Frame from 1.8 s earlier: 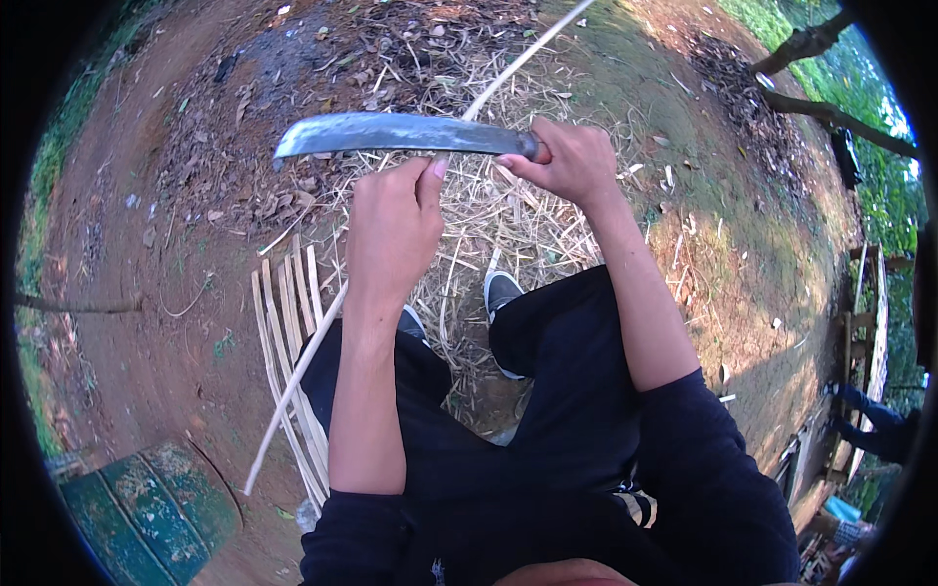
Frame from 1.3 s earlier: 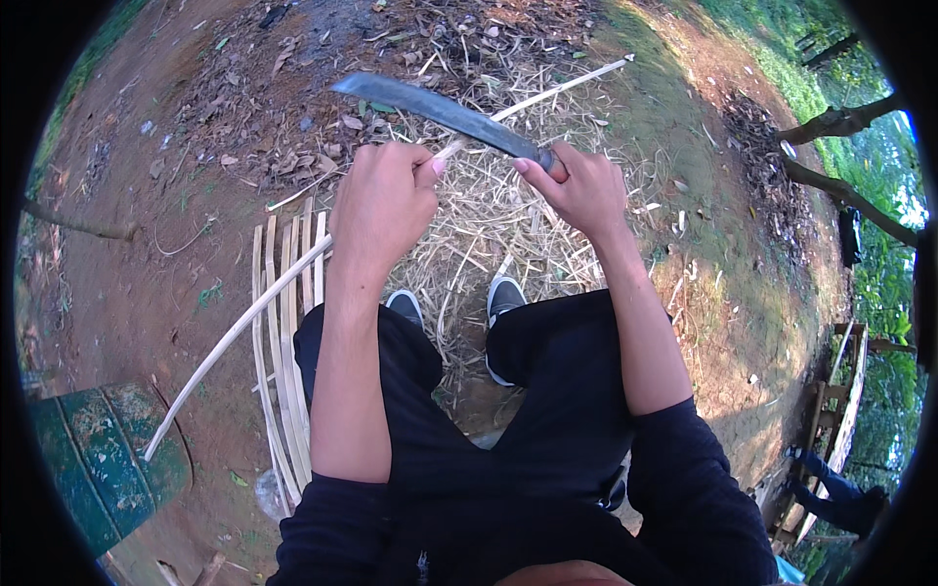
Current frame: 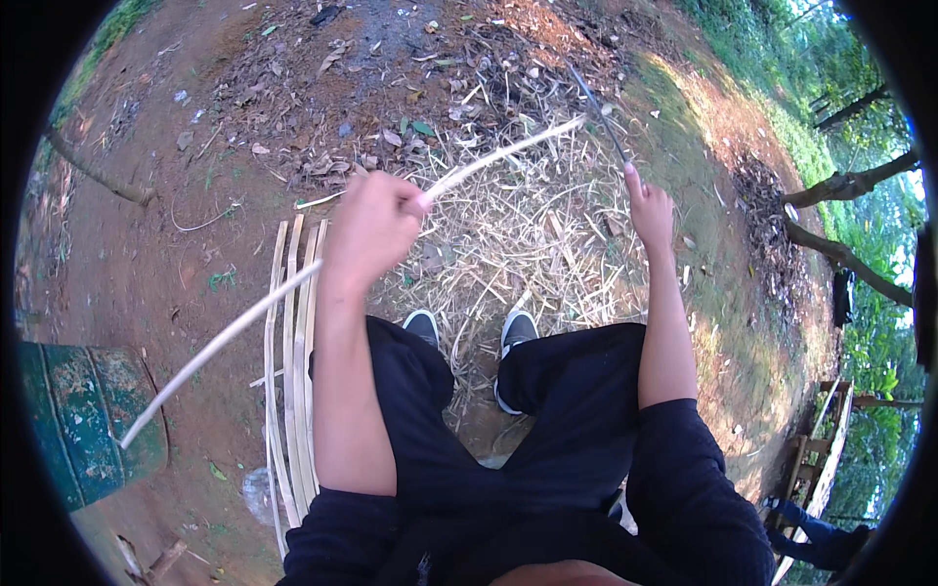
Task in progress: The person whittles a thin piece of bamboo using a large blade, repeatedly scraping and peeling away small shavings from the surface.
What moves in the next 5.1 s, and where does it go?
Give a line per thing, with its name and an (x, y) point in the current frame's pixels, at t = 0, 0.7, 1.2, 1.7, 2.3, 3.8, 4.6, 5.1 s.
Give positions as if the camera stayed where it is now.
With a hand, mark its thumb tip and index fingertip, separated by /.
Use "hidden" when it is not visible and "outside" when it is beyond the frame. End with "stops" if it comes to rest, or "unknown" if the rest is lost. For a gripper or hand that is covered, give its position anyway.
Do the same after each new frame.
machete with reddish wooden handle: (607, 126) (672, 176) (614, 152) (551, 128) (554, 148) (554, 151) (533, 137) (621, 107)
thin bamboo strip: (384, 223) (430, 204) (454, 186) (453, 209) (484, 208) (495, 193) (444, 191) (393, 217)
left hand: (414, 205)/(416, 206) (428, 208)/(425, 211) (458, 187)/(456, 201) (472, 202)/(459, 211) (507, 198)/(490, 208) (516, 183)/(504, 191) (467, 176)/(460, 188) (435, 194)/(428, 198)
right hand: (617, 175)/(634, 210) (665, 195)/(667, 230) (624, 178)/(621, 212) (575, 178)/(600, 209) (587, 200)/(605, 225) (606, 201)/(627, 224) (589, 188)/(612, 208) (628, 155)/(634, 198)

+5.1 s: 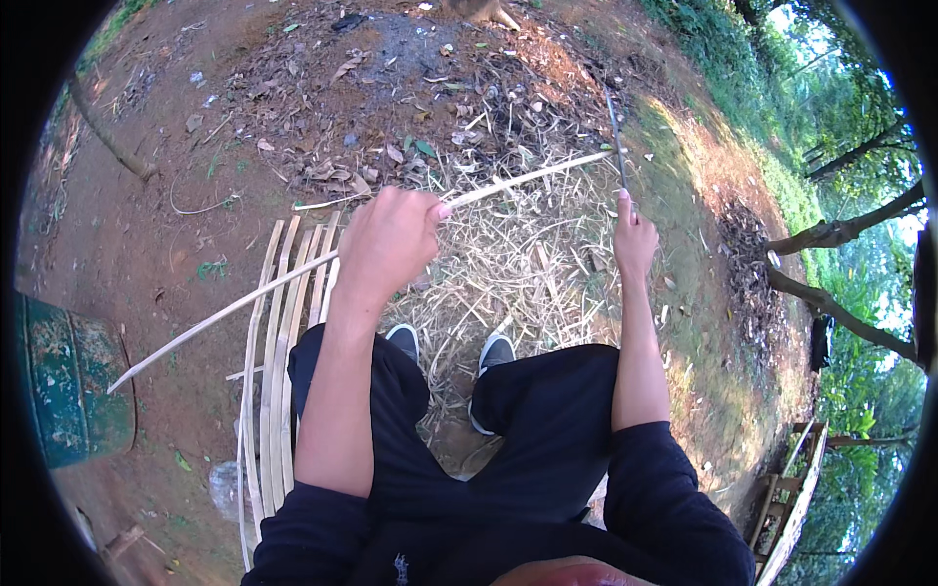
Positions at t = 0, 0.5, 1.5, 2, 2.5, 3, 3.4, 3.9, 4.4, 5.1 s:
machete with reddish wooden handle: (617, 146) (647, 224) (573, 107) (576, 132) (645, 178) (664, 179) (665, 180) (660, 176) (659, 183) (548, 117)
thin bamboo strip: (396, 226) (411, 182) (334, 152) (474, 186) (515, 185) (578, 204) (576, 208) (579, 209) (586, 206) (473, 183)
left hand: (438, 209)/(430, 212) (400, 191)/(396, 203) (373, 126)/(355, 132) (472, 178)/(466, 181) (476, 197)/(484, 207) (489, 214)/(490, 231) (512, 233)/(497, 246) (519, 243)/(505, 250) (490, 212)/(485, 220) (464, 188)/(438, 226)
right hand: (619, 192)/(620, 233) (641, 219)/(621, 241) (572, 179)/(553, 218) (531, 196)/(516, 180) (592, 181)/(588, 189) (606, 183)/(601, 184) (604, 184)/(600, 188) (596, 185)/(595, 188) (601, 184)/(595, 187) (560, 190)/(556, 221)

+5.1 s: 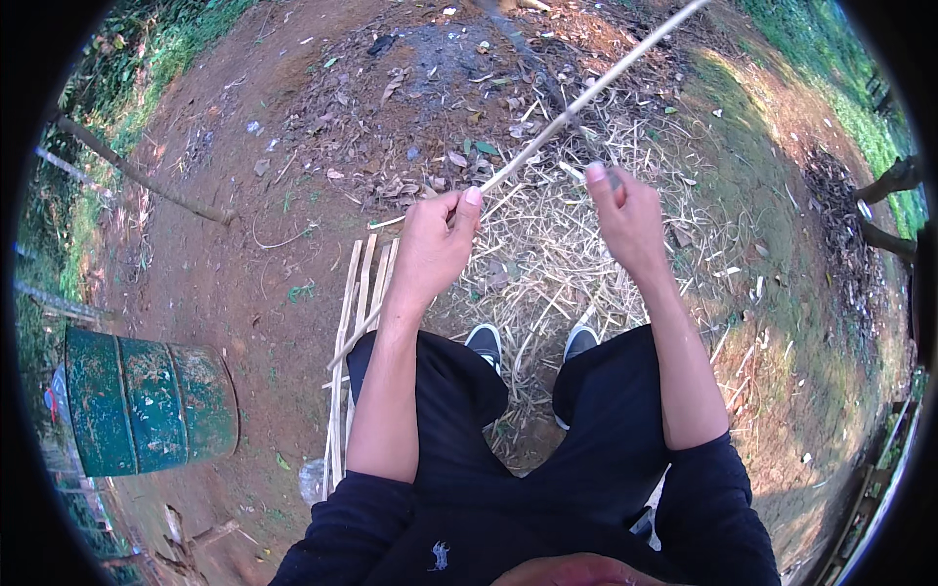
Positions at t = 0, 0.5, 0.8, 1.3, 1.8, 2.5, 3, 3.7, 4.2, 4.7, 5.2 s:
machete with reddish wooden handle: (554, 94) (497, 152) (590, 98) (625, 81) (626, 83) (518, 148) (545, 125) (514, 157) (489, 179) (644, 77) (484, 177)
thin bamboo strip: (491, 182) (477, 183) (463, 187) (447, 193) (456, 200) (485, 195) (462, 188) (471, 213) (469, 205) (467, 209) (475, 203)
left hand: (479, 190)/(468, 230) (462, 187)/(456, 219) (451, 188)/(449, 221) (432, 191)/(429, 225) (446, 196)/(443, 226) (473, 196)/(469, 227) (448, 191)/(448, 224) (459, 210)/(456, 248) (465, 202)/(449, 247) (460, 202)/(461, 245) (470, 196)/(476, 209)
right hand: (585, 169)/(597, 202) (556, 194)/(603, 195) (604, 163)/(631, 189) (633, 148)/(651, 184) (627, 144)/(647, 179) (574, 192)/(610, 202) (585, 177)/(619, 194) (567, 190)/(608, 196) (544, 214)/(592, 207) (650, 132)/(662, 172) (539, 219)/(590, 204)

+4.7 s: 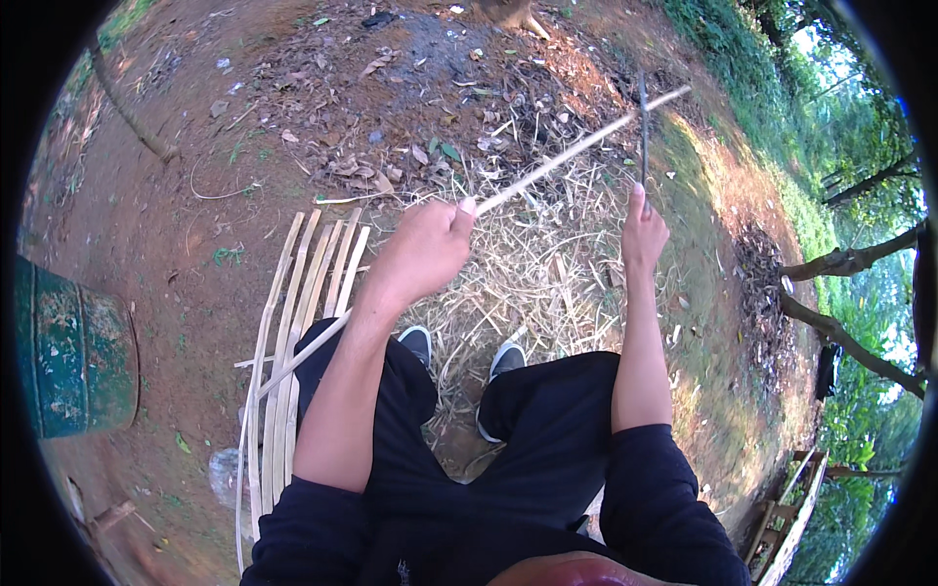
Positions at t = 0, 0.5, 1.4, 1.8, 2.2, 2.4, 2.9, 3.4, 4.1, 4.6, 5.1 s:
machete with reddish wooden handle: (645, 139) (482, 186) (630, 151) (590, 141) (485, 191) (538, 180) (605, 137) (586, 159) (667, 156) (607, 143) (506, 195)
thin bamboo strip: (472, 214) (484, 210) (480, 211) (481, 228) (504, 219) (495, 213) (469, 220) (481, 206) (487, 214) (488, 219) (515, 213)
left hand: (469, 205)/(453, 247) (486, 203)/(480, 216) (478, 205)/(457, 243) (478, 220)/(447, 259) (498, 217)/(482, 254) (491, 208)/(465, 249) (469, 209)/(443, 260) (470, 205)/(440, 249) (487, 209)/(459, 250) (495, 214)/(463, 255) (512, 207)/(507, 216)
right hand: (635, 186)/(631, 221) (528, 239)/(573, 237) (620, 195)/(622, 230) (595, 198)/(613, 227) (545, 235)/(581, 238) (562, 230)/(604, 233) (609, 198)/(625, 227) (613, 209)/(627, 235) (643, 205)/(637, 238) (605, 200)/(617, 225) (549, 243)/(592, 239)

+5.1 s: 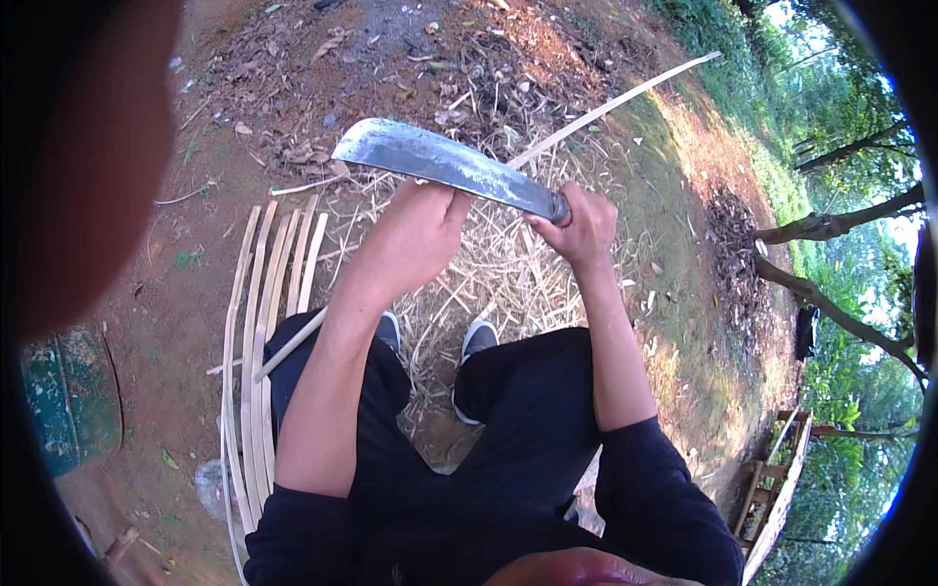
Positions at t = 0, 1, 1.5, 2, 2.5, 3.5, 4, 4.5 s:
machete with reddish wooden handle: (469, 170) (607, 168) (596, 143) (477, 144) (426, 162) (440, 162) (449, 156) (569, 104)
thin bamboo strip: (476, 189) (451, 207) (493, 207) (424, 206) (413, 226) (396, 237) (409, 206) (393, 194)
left hand: (472, 182)/(468, 193) (455, 214)/(442, 216) (489, 218)/(476, 219) (449, 195)/(440, 193) (444, 212)/(443, 214) (440, 199)/(440, 209) (441, 189)/(440, 194) (421, 176)/(415, 171)
right hand: (517, 219)/(564, 212) (580, 189)/(581, 219) (541, 182)/(548, 208) (499, 210)/(527, 219) (457, 239)/(490, 252) (469, 234)/(505, 245) (498, 213)/(511, 219) (572, 173)/(576, 185)

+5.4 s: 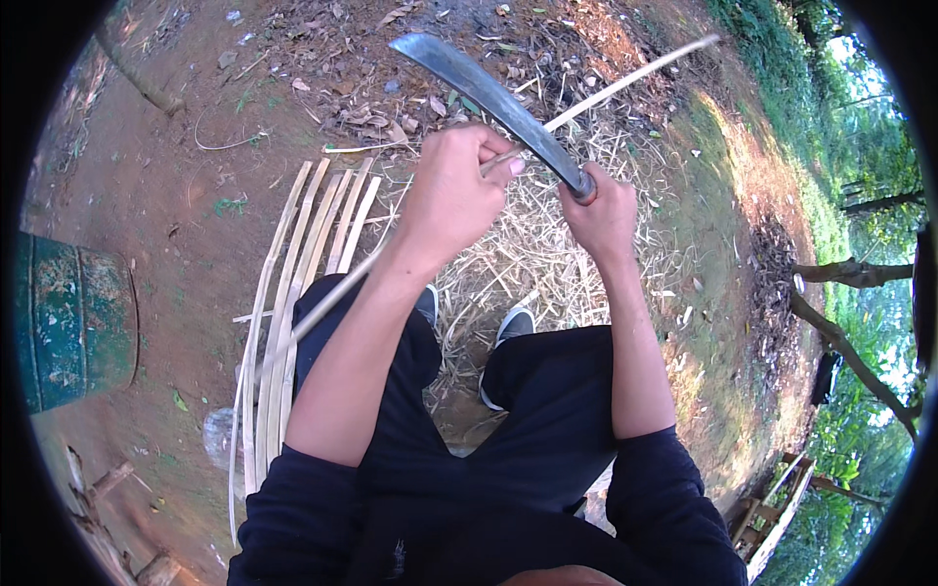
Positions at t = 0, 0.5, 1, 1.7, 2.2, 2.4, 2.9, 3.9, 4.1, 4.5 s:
machete with reddish wooden handle: (516, 119) (577, 107) (643, 120) (653, 136) (716, 156) (730, 165) (735, 228) (704, 146) (647, 125) (550, 154)
thin bamboo strip: (484, 168) (488, 158) (495, 155) (510, 157) (537, 133) (539, 127) (539, 140) (629, 184) (573, 177) (553, 196)
left hand: (511, 164)/(507, 155) (495, 162)/(491, 158) (485, 155)/(483, 157) (496, 157)/(497, 164) (490, 133)/(488, 162) (464, 131)/(463, 158) (440, 130)/(436, 154) (576, 181)/(547, 175) (553, 183)/(531, 185) (563, 190)/(540, 213)
right hand: (566, 181)/(575, 186) (599, 191)/(606, 199) (633, 188)/(636, 199) (656, 195)/(658, 202) (660, 189)/(656, 198) (671, 178)/(663, 178) (724, 210)/(692, 189) (658, 186)/(648, 225) (628, 192)/(619, 214) (603, 224)/(614, 224)

